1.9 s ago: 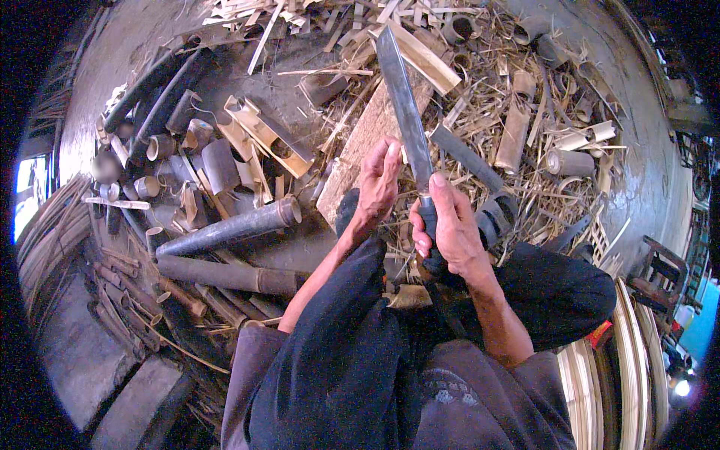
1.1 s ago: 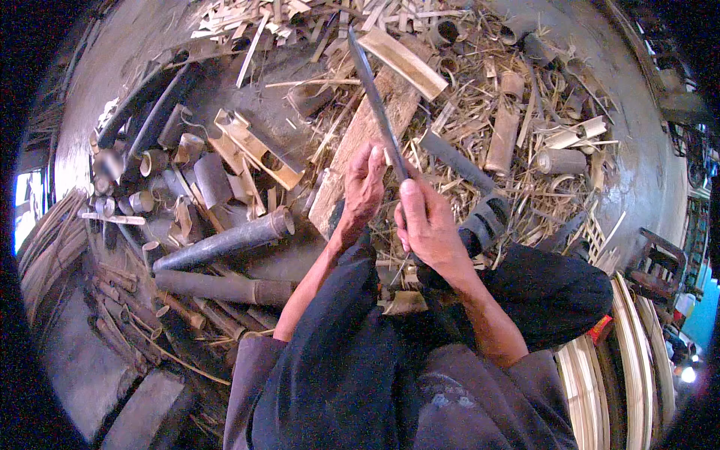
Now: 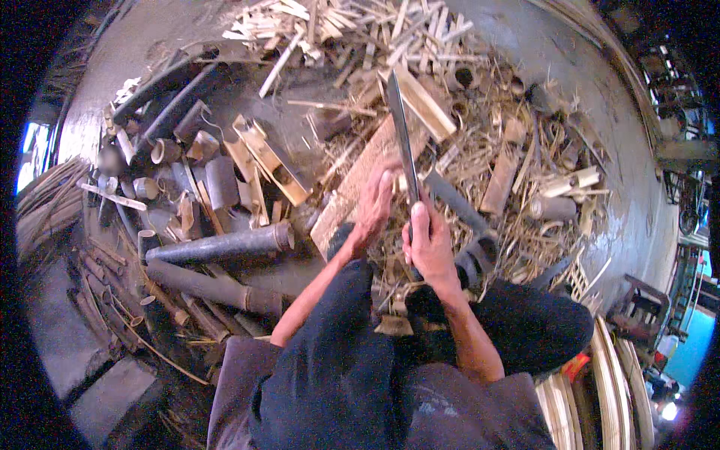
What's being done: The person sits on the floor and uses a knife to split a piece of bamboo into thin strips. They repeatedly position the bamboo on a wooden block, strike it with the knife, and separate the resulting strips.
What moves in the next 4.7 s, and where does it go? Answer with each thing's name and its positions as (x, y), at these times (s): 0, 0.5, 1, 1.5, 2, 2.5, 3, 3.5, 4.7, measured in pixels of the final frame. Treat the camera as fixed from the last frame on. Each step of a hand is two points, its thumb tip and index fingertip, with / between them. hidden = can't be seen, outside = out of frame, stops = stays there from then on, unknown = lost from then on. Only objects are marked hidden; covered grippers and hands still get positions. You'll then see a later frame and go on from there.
long machete knife: (406, 152) (389, 155) (391, 172) (381, 170) (398, 187) (398, 203) (418, 221) (404, 230) (400, 183)
thin pale bamboo strip: (399, 181) (380, 189) (388, 187) (387, 194) (419, 189) (392, 200) (376, 175) (360, 150) (392, 182)
left hand: (390, 172)/(402, 168) (346, 167)/(363, 158) (333, 174)/(351, 167) (337, 171)/(351, 165) (424, 188)/(420, 179) (399, 200)/(403, 194) (373, 208)/(387, 204) (362, 148)/(358, 138) (410, 156)/(406, 144)
right hand: (415, 205)/(411, 185) (407, 213)/(401, 193) (404, 219)/(403, 197) (399, 218)/(400, 204) (407, 218)/(411, 201) (405, 225)/(405, 205) (469, 250)/(453, 228) (434, 289)/(432, 262) (407, 214)/(410, 201)

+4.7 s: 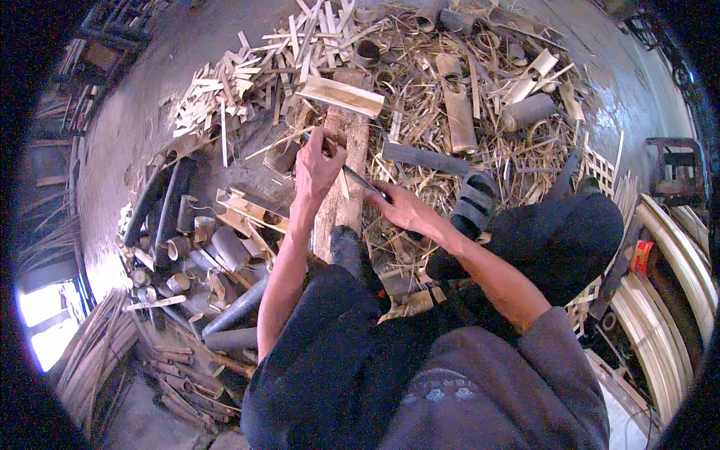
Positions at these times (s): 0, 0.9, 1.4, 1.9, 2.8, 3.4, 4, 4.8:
thin pale bamboo strip: (341, 178) (341, 146) (347, 138) (340, 138) (358, 140) stops
left hand: (341, 148)/(334, 140) (347, 145)/(338, 142) (352, 143)/(337, 135) (347, 139)/(334, 118) (364, 145)/(355, 123) (357, 152)/(356, 152) (354, 150)/(350, 157) (356, 153)/(350, 160)
right hand: (370, 197)/(373, 184) (368, 209)/(366, 208) (372, 205)/(373, 203) (374, 197)/(379, 193) (369, 192)/(377, 195) (371, 195)/(385, 199) (370, 199)/(382, 202) (366, 201)/(380, 203)

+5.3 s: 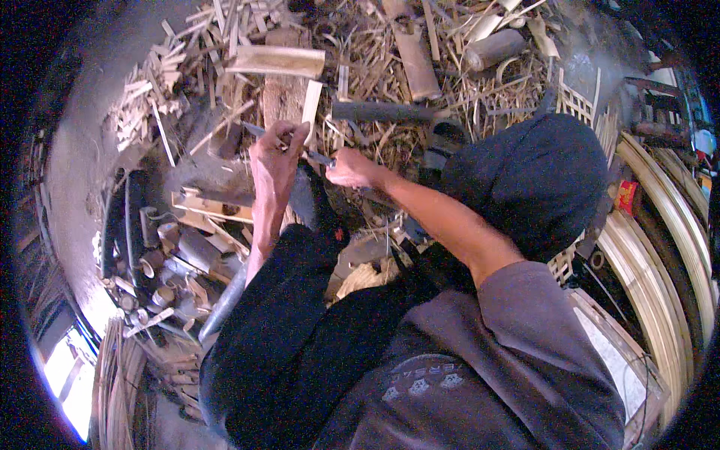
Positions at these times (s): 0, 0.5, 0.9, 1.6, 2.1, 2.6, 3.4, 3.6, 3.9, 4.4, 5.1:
long machete knife: (306, 153) (299, 149) (302, 148) (301, 157) (278, 170) (280, 170) (342, 152) (317, 180) (307, 189) (322, 182) (318, 181)
thin pale bamboo strip: (309, 110) (305, 93) (305, 97) (295, 119) (267, 193) (269, 198) (262, 190) (260, 206) (260, 220) (272, 213) (272, 210)
thin pale bamboo strip: hidden hidden hidden hidden hidden hidden (292, 90) (298, 109) stops
left hand: (304, 127)/(298, 131) (315, 104)/(298, 100) (316, 102)/(305, 101) (313, 121)/(307, 127) (271, 185)/(269, 183) (284, 179)/(278, 177) (237, 188)/(235, 177) (256, 210)/(263, 199) (271, 210)/(281, 199) stops
right hand: (327, 176)/(343, 180) (323, 172)/(334, 167) (326, 172)/(335, 169) (324, 179)/(335, 174) (315, 201)/(322, 192) (319, 204)/(325, 194) (344, 166)/(362, 162) (351, 204)/(366, 202) (330, 203)/(345, 203) (345, 198)/(362, 204) (346, 203)/(360, 208)

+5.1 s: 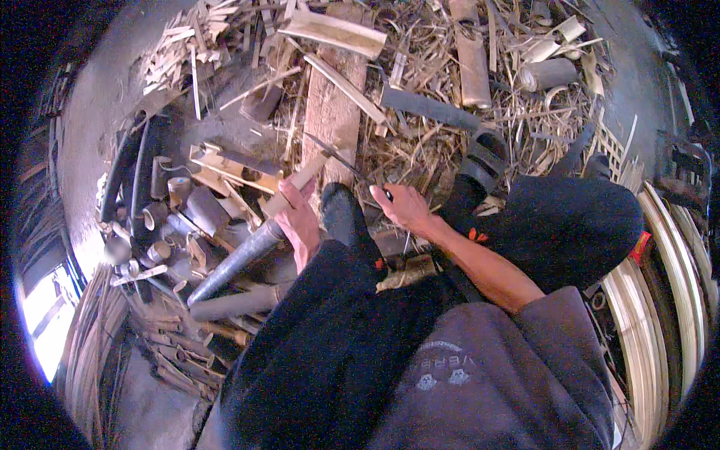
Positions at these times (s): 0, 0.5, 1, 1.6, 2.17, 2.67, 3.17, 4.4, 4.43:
long machete knife: (347, 164) (352, 160) (353, 159) (359, 173) (362, 107) (326, 149) (291, 111) (388, 71) (388, 79)
thin pale bamboo strip: (296, 184) (292, 178) (231, 120) (167, 56) stops
thin pale bamboo strip: (345, 89) (345, 89) (345, 89) (317, 79) (342, 147) (320, 137) (345, 183) (235, 126) (213, 113)
left hand: (294, 185)/(306, 176) (270, 184)/(286, 173) (147, 92)/(168, 78) (329, 78)/(308, 71) (341, 167)/(343, 166) (330, 175)/(340, 160) (322, 189)/(355, 190) (248, 131)/(264, 126) (226, 114)/(240, 112)
right hand: (372, 191)/(383, 199) (377, 185)/(386, 192) (378, 185)/(385, 190) (378, 193)/(388, 195) (374, 155)/(381, 160) (381, 154)/(389, 147) (364, 121)/(375, 104) (416, 118)/(428, 107) (413, 126)/(425, 115)

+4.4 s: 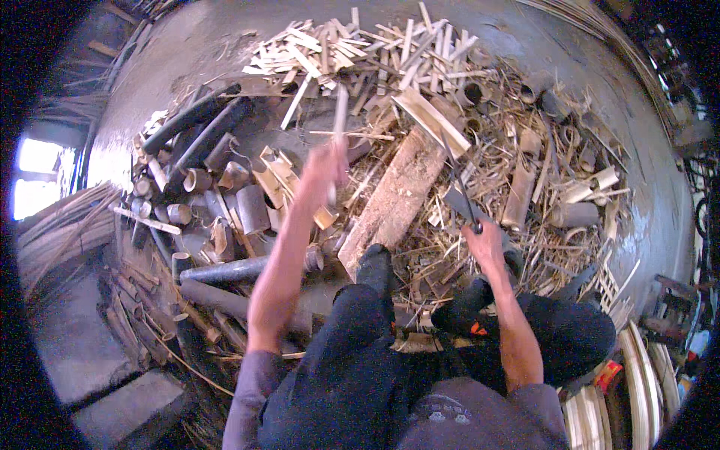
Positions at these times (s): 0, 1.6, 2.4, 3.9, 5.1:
long machete knife: (460, 183) (485, 230) (521, 240) (409, 170) (436, 218)
dark gray bamboo slat: (461, 205) (461, 205) (472, 189) (423, 219) (409, 157)
left hand: (339, 143)/(346, 149) (420, 140)/(418, 127) (443, 193)/(435, 182) (406, 206)/(405, 198) (390, 153)/(392, 154)
right hand: (464, 228)/(475, 223) (477, 269)/(476, 263) (500, 275)/(515, 257) (424, 234)/(433, 232) (436, 257)/(443, 258)

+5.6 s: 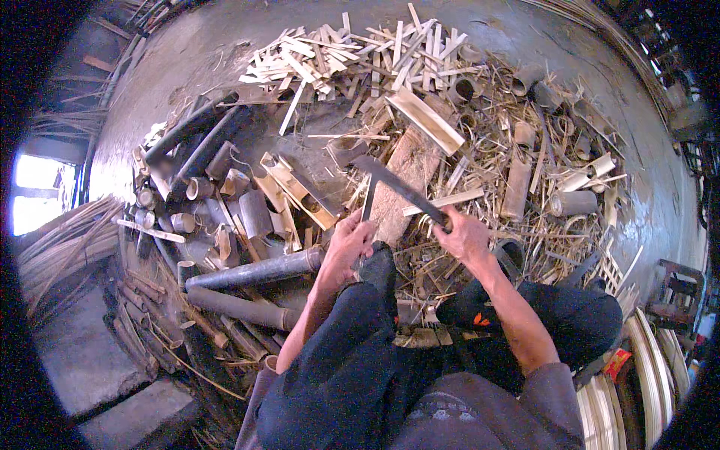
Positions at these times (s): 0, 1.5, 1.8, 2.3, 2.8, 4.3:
long machete knife: (403, 190) (384, 168) (350, 226) (386, 193) (444, 154) (385, 224)
dark gray bamboo slat: (367, 214) (340, 196) (372, 191) (387, 208) (387, 205) (389, 222)
left hand: (371, 221)/(374, 227) (374, 207)/(368, 190) (372, 226)/(373, 225) (372, 234)/(381, 236) (376, 228)/(384, 212) (382, 251)/(387, 236)
right hand: (436, 227)/(442, 215) (396, 208)/(407, 214) (403, 244)/(409, 231) (429, 226)/(438, 217) (465, 201)/(474, 198) (433, 232)/(442, 224)

